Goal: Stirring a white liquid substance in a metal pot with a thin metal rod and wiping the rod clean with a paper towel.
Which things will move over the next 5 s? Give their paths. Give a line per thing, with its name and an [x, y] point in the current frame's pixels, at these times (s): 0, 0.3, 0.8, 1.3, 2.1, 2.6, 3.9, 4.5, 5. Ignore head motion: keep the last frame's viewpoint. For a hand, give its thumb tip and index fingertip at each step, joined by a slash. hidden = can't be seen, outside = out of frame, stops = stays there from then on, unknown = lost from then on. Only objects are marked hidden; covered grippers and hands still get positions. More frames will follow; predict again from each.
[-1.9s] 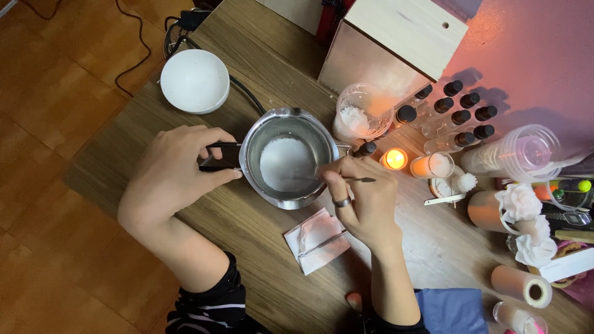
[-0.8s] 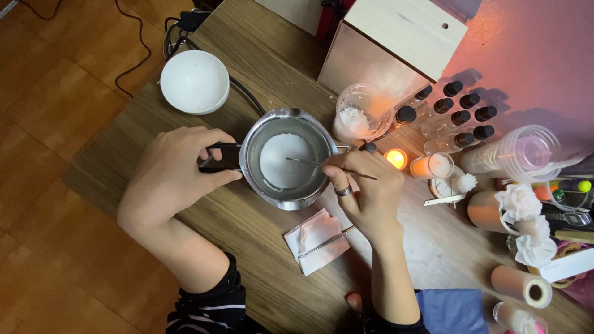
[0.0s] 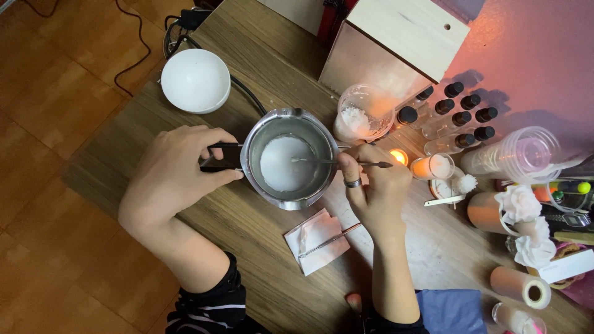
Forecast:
thin metal stirring rod: [340, 162] [337, 165] [336, 164] [330, 173] [320, 188] [325, 183] [338, 168] [318, 179] [336, 176]
right hand: [346, 154]/[347, 170] [343, 155]/[345, 174] [341, 156]/[344, 175] [334, 166]/[336, 185] [319, 184]/[318, 191] [325, 176]/[327, 190] [338, 163]/[337, 173] [320, 178]/[311, 180] [335, 171]/[324, 178]

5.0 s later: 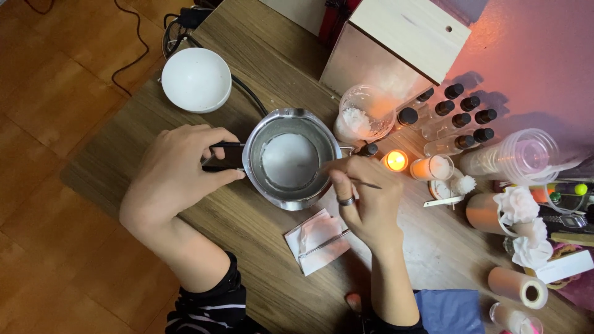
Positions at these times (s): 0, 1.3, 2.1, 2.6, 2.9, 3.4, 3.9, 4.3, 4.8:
thin metal stirring rod: [338, 175] [330, 182] [339, 164] [366, 170] [391, 166] [393, 170] stops
left hand: [241, 174]/[238, 149] [242, 175]/[238, 147] [235, 177]/[236, 148] [242, 166]/[246, 146] [280, 163]/[283, 154] [298, 157]/[298, 160] [294, 157]/[295, 160] [306, 158]/[301, 157] [289, 148]/[287, 156]
right hand: [337, 171]/[325, 178] [331, 178]/[330, 188] [331, 168]/[325, 166] [400, 167]/[368, 168] [440, 164]/[403, 166] [442, 168]/[403, 171] [438, 168]/[399, 174] [437, 171]/[398, 178] [429, 170]/[390, 171]

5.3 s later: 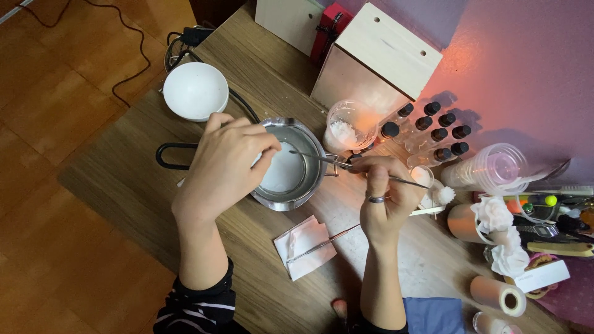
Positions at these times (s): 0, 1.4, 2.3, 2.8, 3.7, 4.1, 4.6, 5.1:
thin metal stirring rod: [357, 168] [316, 172] [309, 175] [307, 174] [309, 172] [312, 166] [314, 172] [313, 172]
left hand: [276, 148]/[272, 160] [244, 138]/[240, 127] [236, 143]/[234, 152] [236, 143]/[235, 151] [238, 142]/[235, 149] [238, 144]/[236, 148] [239, 143]/[235, 145] [240, 144]/[235, 143]
right hand: [380, 164]/[355, 169] [318, 174]/[311, 178] [306, 176]/[303, 179] [303, 175]/[301, 177] [305, 175]/[305, 176] [308, 170]/[307, 170] [310, 175]/[309, 175] [309, 174]/[309, 176]

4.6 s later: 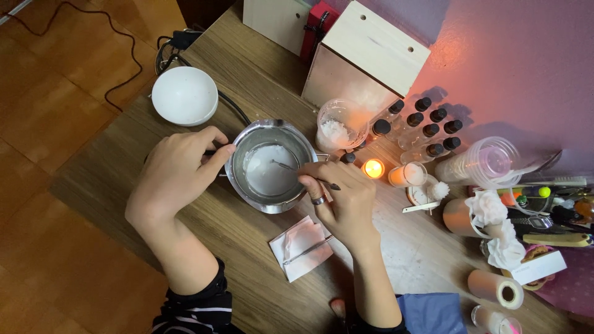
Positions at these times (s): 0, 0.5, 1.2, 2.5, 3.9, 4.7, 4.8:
thin metal stirring rod: [305, 173] [304, 174] [317, 162] [306, 157] [327, 149] [342, 163] [342, 164]
left hand: [229, 147]/[226, 149] [230, 149]/[226, 147] [230, 148]/[225, 147] [229, 149]/[226, 147] [217, 130]/[227, 131] [275, 179]/[277, 177] [283, 187]/[276, 184]
right hand: [301, 177]/[300, 177] [300, 176]/[301, 178] [334, 152]/[323, 160] [316, 143]/[310, 153] [355, 142]/[345, 143] [379, 149]/[372, 153] [379, 149]/[372, 153]

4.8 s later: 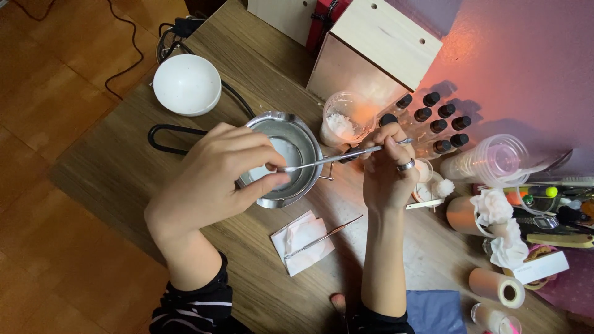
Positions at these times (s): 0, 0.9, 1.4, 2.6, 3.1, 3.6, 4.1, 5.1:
thin metal stirring rod: [347, 155] [332, 153] [325, 154] [301, 181] [297, 177] [306, 165] [301, 167] [301, 168]
left hand: [287, 176]/[281, 174] [260, 139]/[247, 148] [237, 131]/[247, 133] [244, 140]/[239, 126] [241, 139]/[235, 128] stops
right hand: [386, 140]/[379, 145] [349, 145]/[338, 157] [334, 150]/[328, 155] [304, 182]/[304, 189] [299, 179]/[299, 184] [307, 169]/[302, 172] [303, 171]/[303, 176] [302, 176]/[305, 178]

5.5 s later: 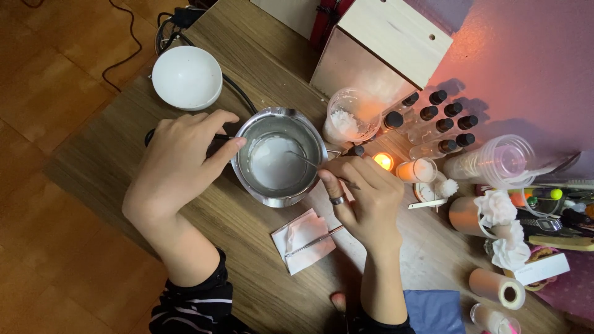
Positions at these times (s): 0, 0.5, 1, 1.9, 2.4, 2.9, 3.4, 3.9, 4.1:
thin metal stirring rod: [320, 169] [308, 184] [305, 171] [318, 185] [304, 183] [311, 172] stops
right hand: [325, 170]/[327, 177] [309, 188]/[312, 194] [306, 179]/[307, 178] [318, 187]/[331, 201] [304, 187]/[307, 191] [311, 174]/[311, 180] [316, 175]/[315, 181] [311, 179]/[312, 185] [308, 177]/[311, 183]

